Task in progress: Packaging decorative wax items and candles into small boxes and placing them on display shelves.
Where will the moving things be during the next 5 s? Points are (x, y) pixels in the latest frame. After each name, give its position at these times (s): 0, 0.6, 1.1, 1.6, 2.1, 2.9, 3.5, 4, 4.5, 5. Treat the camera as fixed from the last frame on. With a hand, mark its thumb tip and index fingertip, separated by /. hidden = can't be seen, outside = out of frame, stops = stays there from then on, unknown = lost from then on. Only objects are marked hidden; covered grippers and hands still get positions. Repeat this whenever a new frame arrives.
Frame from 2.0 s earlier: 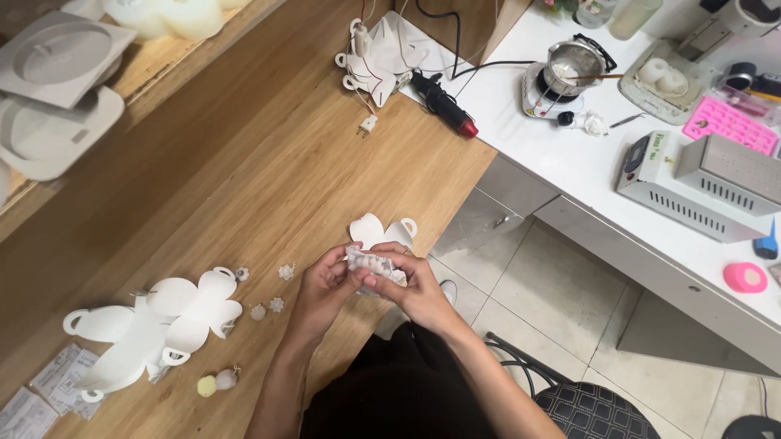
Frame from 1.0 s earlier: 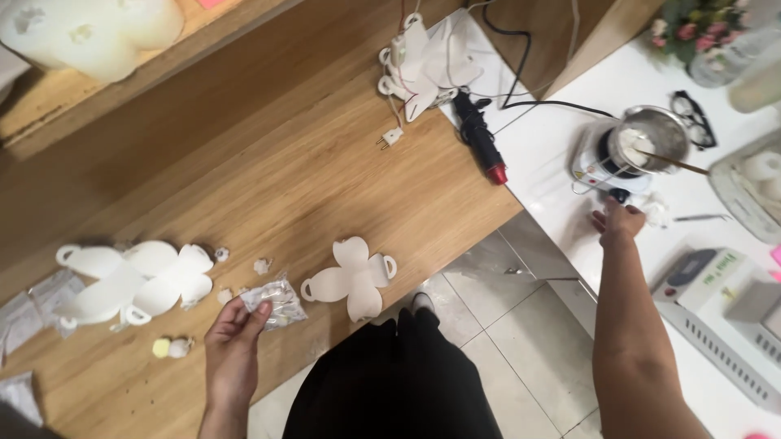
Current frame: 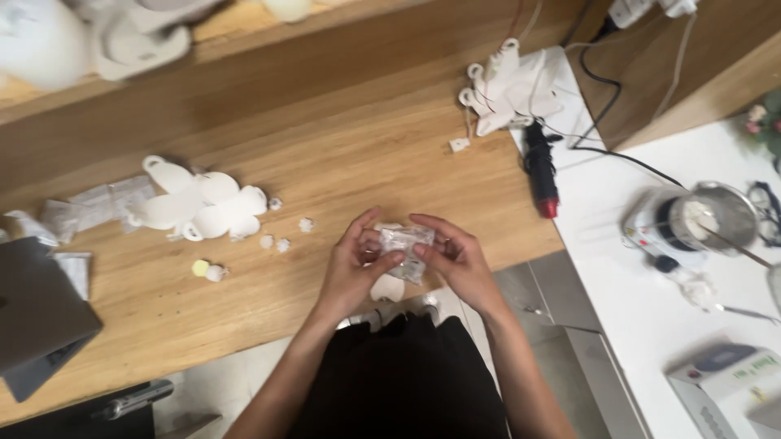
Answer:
small clear plastic packet: (402, 249) (401, 258) (398, 262) (380, 254) (409, 250) (409, 243) (415, 244) hidden hidden hidden
leaf-print folding gift box: (388, 283) (388, 283) (388, 283) (388, 283) (400, 254) (414, 238) (404, 239) (413, 228) (397, 243) (389, 245)
left hand: (401, 258)/(387, 221) (398, 262)/(402, 246) (393, 256)/(376, 216) (380, 247)/(377, 246) (413, 248)/(389, 239) (406, 243)/(403, 214) (384, 254)/(365, 240) (412, 237)/(407, 232) (400, 237)/(400, 237) (398, 242)/(399, 241)
right hand: (420, 253)/(417, 220) (410, 261)/(413, 236) (415, 256)/(412, 249) (445, 248)/(451, 233) (423, 265)/(440, 245) (421, 267)/(459, 227) (421, 266)/(432, 230) (431, 268)/(428, 235) (429, 244)/(423, 220) (422, 243)/(421, 225)

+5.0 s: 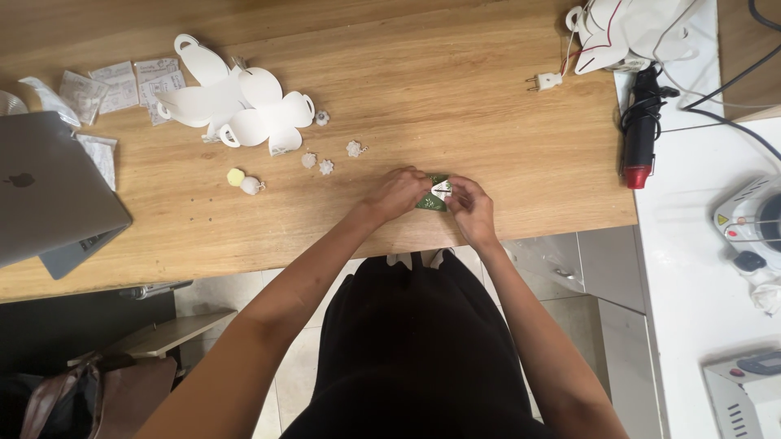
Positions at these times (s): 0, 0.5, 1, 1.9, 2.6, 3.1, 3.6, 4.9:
leaf-print folding gift box: (434, 193) (436, 191) (441, 197) (441, 190) (433, 192) (438, 195) (448, 196) outside
left hand: (423, 193)/(423, 192) (425, 187)/(426, 185) (434, 196)/(439, 185) (425, 188)/(424, 189) (403, 200)/(400, 185) (426, 201)/(427, 189) (442, 207)/(441, 193) (595, 364)/(610, 351)
right hand: (447, 199)/(450, 179) (447, 198)/(446, 179) (447, 199)/(446, 191) (448, 196)/(449, 190) (446, 204)/(445, 195) (442, 205)/(445, 192) (448, 201)/(446, 196) outside

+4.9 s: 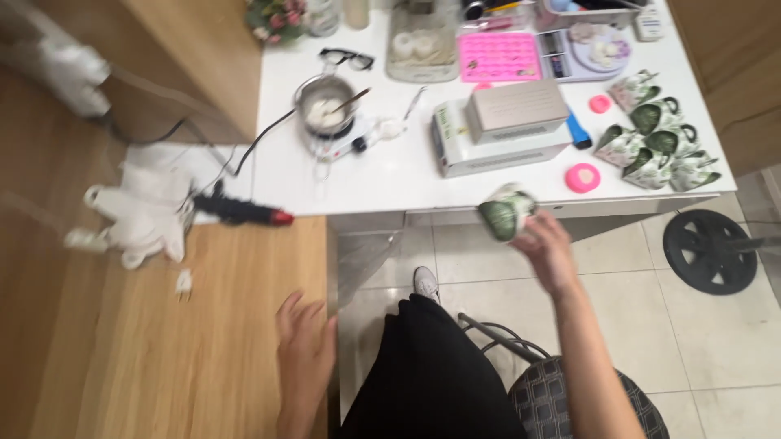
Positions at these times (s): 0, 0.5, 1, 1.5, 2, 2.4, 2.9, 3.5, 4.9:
leaf-print folding gift box: (506, 212) (715, 144) (677, 148) (602, 196) stops
leaf-print folding gift box: (694, 171) (694, 171) (694, 171) (694, 171) (694, 171) (694, 171) (694, 171) (694, 171) outside
left hand: (330, 320)/(322, 303) (325, 290)/(318, 279) (417, 235)/(416, 226) (430, 154)/(426, 149) (355, 12)/(345, 4) outside outside outside outside
right hand: (529, 221)/(524, 209) (695, 160)/(727, 154) (684, 157)/(689, 145) (641, 208)/(642, 202) (652, 189)/(657, 183) (588, 177)/(596, 171) (567, 167)/(571, 161) (563, 165)/(569, 159) outside

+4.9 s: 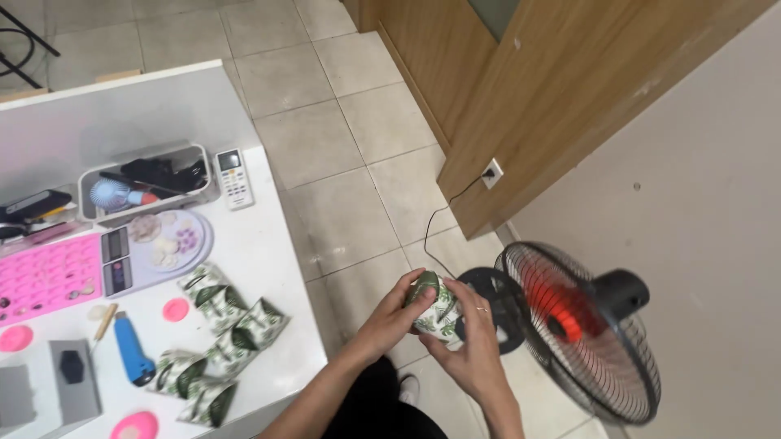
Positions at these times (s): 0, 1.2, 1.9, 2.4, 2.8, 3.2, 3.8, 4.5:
leaf-print folding gift box: (436, 306) (332, 63) outside outside outside outside outside outside
left hand: (424, 290)/(419, 270) (321, 1)/(306, 3) outside outside outside outside outside outside
right hand: (423, 337)/(449, 279) (327, 3)/outside outside outside outside outside outside outside

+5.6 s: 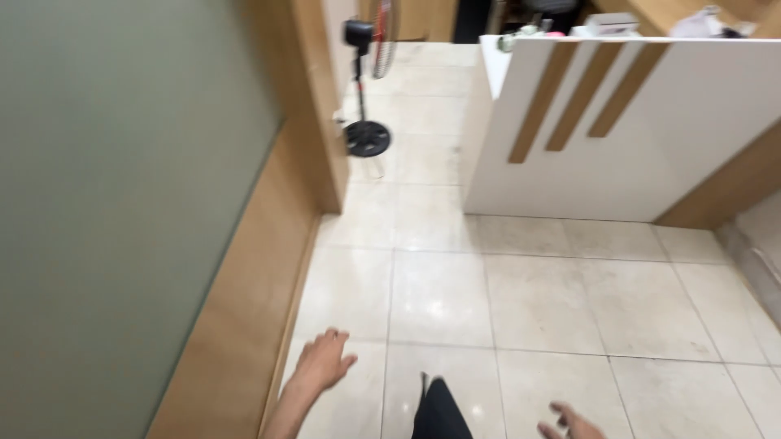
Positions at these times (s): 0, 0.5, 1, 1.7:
right hand: (540, 424)/(557, 403) (500, 156)/(512, 150) (469, 50)/(476, 55) (538, 20)/(550, 28)

